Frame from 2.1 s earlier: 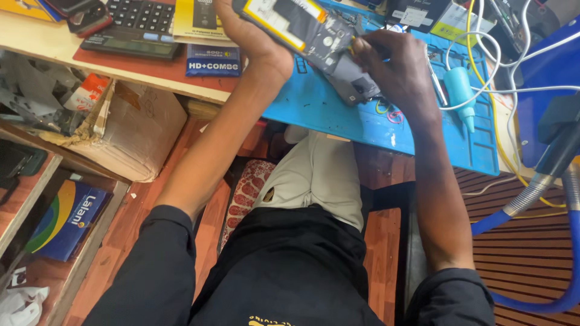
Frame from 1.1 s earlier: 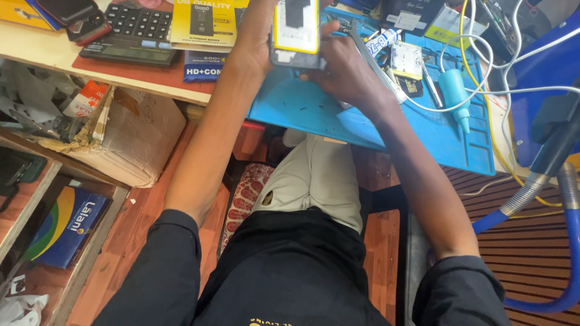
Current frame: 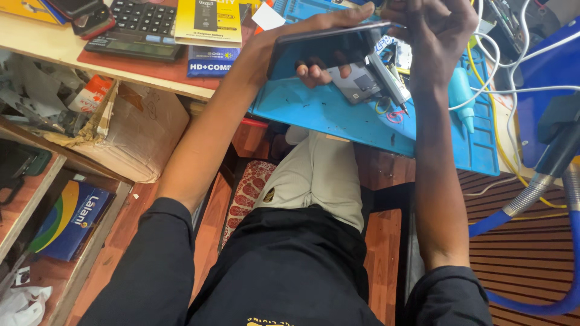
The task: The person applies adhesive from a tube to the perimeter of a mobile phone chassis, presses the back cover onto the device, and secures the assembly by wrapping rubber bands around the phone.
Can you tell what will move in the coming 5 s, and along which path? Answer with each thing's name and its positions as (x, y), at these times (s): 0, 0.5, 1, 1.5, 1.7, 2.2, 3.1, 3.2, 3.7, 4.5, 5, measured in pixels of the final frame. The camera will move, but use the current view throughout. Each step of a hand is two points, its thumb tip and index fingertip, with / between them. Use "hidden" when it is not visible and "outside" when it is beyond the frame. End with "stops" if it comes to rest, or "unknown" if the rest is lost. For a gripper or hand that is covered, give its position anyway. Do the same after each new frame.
open phone chassis with yellow-edged battery: (326, 50) (313, 62) (320, 54) (320, 54) (321, 49) (336, 55) (342, 54) (340, 50) (318, 31) (316, 39) (314, 41)
blue and white adhesive tube: (384, 43) (384, 43) (384, 43) (384, 43) (384, 43) (384, 43) (384, 43) (384, 43) (384, 43) (376, 32) (369, 15)
left hand: (360, 10)/(354, 58) (350, 26)/(348, 76) (360, 15)/(360, 67) (360, 28)/(352, 64) (359, 30)/(354, 51) (364, 51)/(351, 3) (367, 46)/(344, 1) (362, 37)/(340, 4) (316, 5)/outside outside (324, 7)/(333, 1)
right hand: outside (375, 18)/(380, 4) (386, 16)/(401, 9) (392, 17)/(402, 16) (407, 8)/outside (397, 8)/(406, 19) (384, 17)/(375, 22) (389, 14)/(375, 13) (421, 32)/(417, 26) (385, 34)/(383, 14) (400, 3)/outside

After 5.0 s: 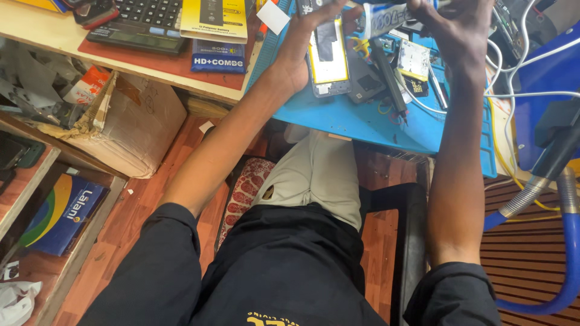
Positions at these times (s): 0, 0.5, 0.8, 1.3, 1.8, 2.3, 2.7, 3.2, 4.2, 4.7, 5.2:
open phone chassis with yellow-edged battery: (326, 42) (343, 62) (340, 60) (338, 57) (330, 56) (334, 50) (338, 53) (341, 52) (342, 54) (336, 55) (336, 53)
blue and white adhesive tube: (390, 18) (381, 42) (380, 28) (382, 17) (381, 32) (359, 50) (352, 60) (347, 64) (352, 57) (402, 20) (401, 21)
left hand: (340, 8)/(347, 3) (369, 68)/(379, 24) (367, 51)/(370, 24) (361, 32)/(367, 27) outside/(360, 27) outside/(358, 20) (335, 7)/(364, 26) (336, 5)/(367, 27) (337, 9)/(368, 28) (355, 28)/(365, 13) (359, 26)/(361, 15)
right hand: (414, 8)/outside (402, 3)/outside (391, 9)/(389, 2) (366, 33)/(384, 7) (390, 36)/(384, 20) (372, 52)/(360, 29) (359, 58)/(353, 45) (362, 59)/(351, 48) (370, 62)/(359, 43) (421, 22)/(411, 10) (422, 21)/(408, 10)

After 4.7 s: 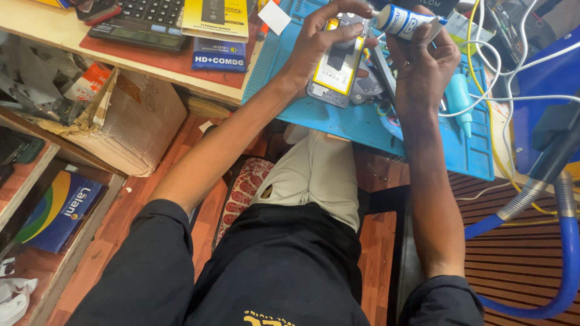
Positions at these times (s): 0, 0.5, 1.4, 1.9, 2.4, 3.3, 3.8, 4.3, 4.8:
blue and white adhesive tube: (406, 22) (404, 23) (353, 67) (349, 67) (350, 69) (357, 62) (359, 57) (365, 55) (368, 53)
left hand: (358, 29)/(369, 14) (362, 28)/(365, 16) outside/(360, 5) outside/(361, 3) outside/(359, 0) outside outside/(368, 1) outside/(369, 8) outside/(369, 14)
right hand: (425, 24)/(414, 12) (426, 23)/(411, 12) (367, 62)/(358, 56) (368, 59)/(356, 53) (366, 66)/(361, 52) (371, 61)/(367, 46) (375, 61)/(367, 42) (379, 58)/(374, 38) (380, 54)/(378, 35)

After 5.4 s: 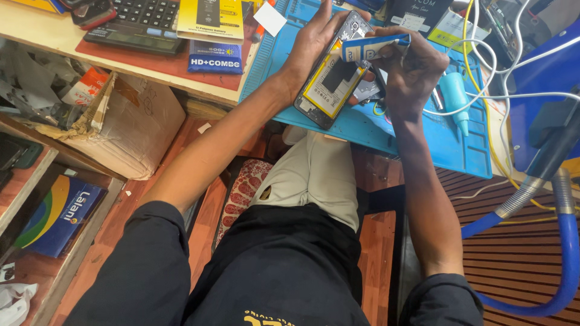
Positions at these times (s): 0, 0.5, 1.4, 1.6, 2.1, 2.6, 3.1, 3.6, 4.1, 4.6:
open phone chassis with yellow-edged battery: (333, 70) (334, 71) (339, 76) (340, 77) (341, 78) (342, 75) (341, 71) (339, 65) (338, 63) (337, 58)
blue and white adhesive tube: (372, 47) (377, 43) (394, 38) (399, 38) (404, 35) (410, 32) (414, 31) (415, 32) (419, 32) (420, 32)
left hand: outside/(368, 18) outside/(371, 21) outside/(379, 25) outside/(381, 27) outside/(379, 22) outside/(379, 24) outside/(375, 19) outside/(368, 8) outside/(363, 5) outside
right hand: (385, 52)/(380, 32) (394, 50)/(393, 27) (405, 36)/(406, 24) (409, 35)/(413, 21) (414, 43)/(421, 17) (419, 32)/(424, 17) (423, 31)/(426, 16) (423, 31)/(428, 17) (432, 31)/(433, 19) (432, 29)/(435, 19)

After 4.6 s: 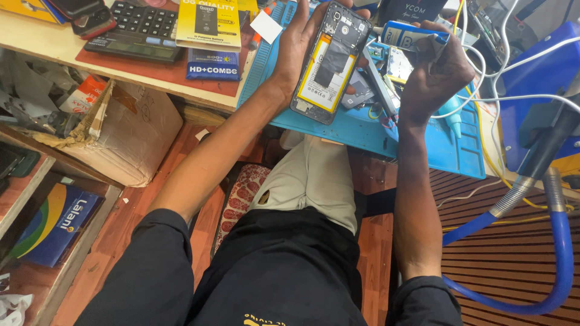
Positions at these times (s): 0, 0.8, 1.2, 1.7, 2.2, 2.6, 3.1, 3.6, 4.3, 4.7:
open phone chassis with yellow-edged battery: (331, 63) (329, 61) (327, 60) (324, 59) (321, 58) (319, 55) (317, 53) stops
blue and white adhesive tube: (411, 37) (401, 46) (395, 52) (388, 59) (383, 69) (380, 76) (378, 82) (377, 90) (375, 102) (370, 103)
left hand: outside/(349, 6) outside/(344, 6) (289, 1)/(340, 1) (287, 4)/outside (284, 4)/(335, 1) outside (274, 2)/outside (265, 1)/outside (261, 7)/outside (263, 6)/outside
right hand: (422, 35)/(424, 25) (412, 42)/(415, 32) (404, 48)/(408, 37) (396, 58)/(399, 44) (391, 65)/(391, 54) (387, 74)/(388, 61) (389, 84)/(387, 67) (389, 90)/(387, 74) (392, 107)/(384, 82) (391, 107)/(381, 85)

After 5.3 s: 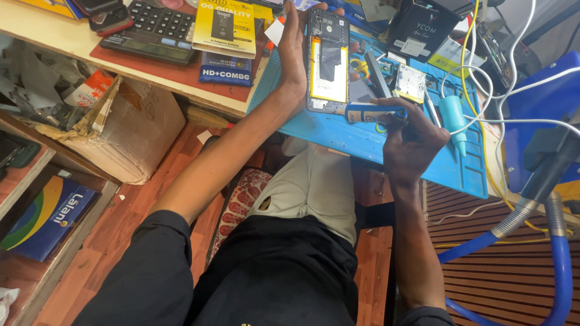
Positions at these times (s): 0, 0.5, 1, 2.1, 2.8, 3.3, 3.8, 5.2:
open phone chassis with yellow-edged battery: (328, 62) (329, 60) (329, 60) (329, 60) (308, 49) (318, 50) (330, 60) (340, 59)
blue and white adhesive tube: (373, 113) (361, 110) (350, 109) (443, 57) hidden hidden hidden (415, 97)
phone back cover, pink outside and grey inside: (361, 91) (361, 91) (361, 91) (361, 91) (358, 85) (379, 62) (437, 33) (349, 52)
left hand: (284, 12)/(328, 8) (285, 10)/(328, 9) (287, 9)/(328, 9) (284, 9)/(327, 3) (264, 9)/(299, 4) (272, 10)/outside (300, 10)/(340, 4) (302, 7)/(347, 2)
right hand: (388, 113)/(384, 94) (378, 112)/(371, 91) (364, 109)/(362, 92) (445, 68)/(458, 57) (361, 84)/(378, 67) (378, 64)/(389, 44) (446, 39)/(435, 18) (335, 80)/(339, 41)

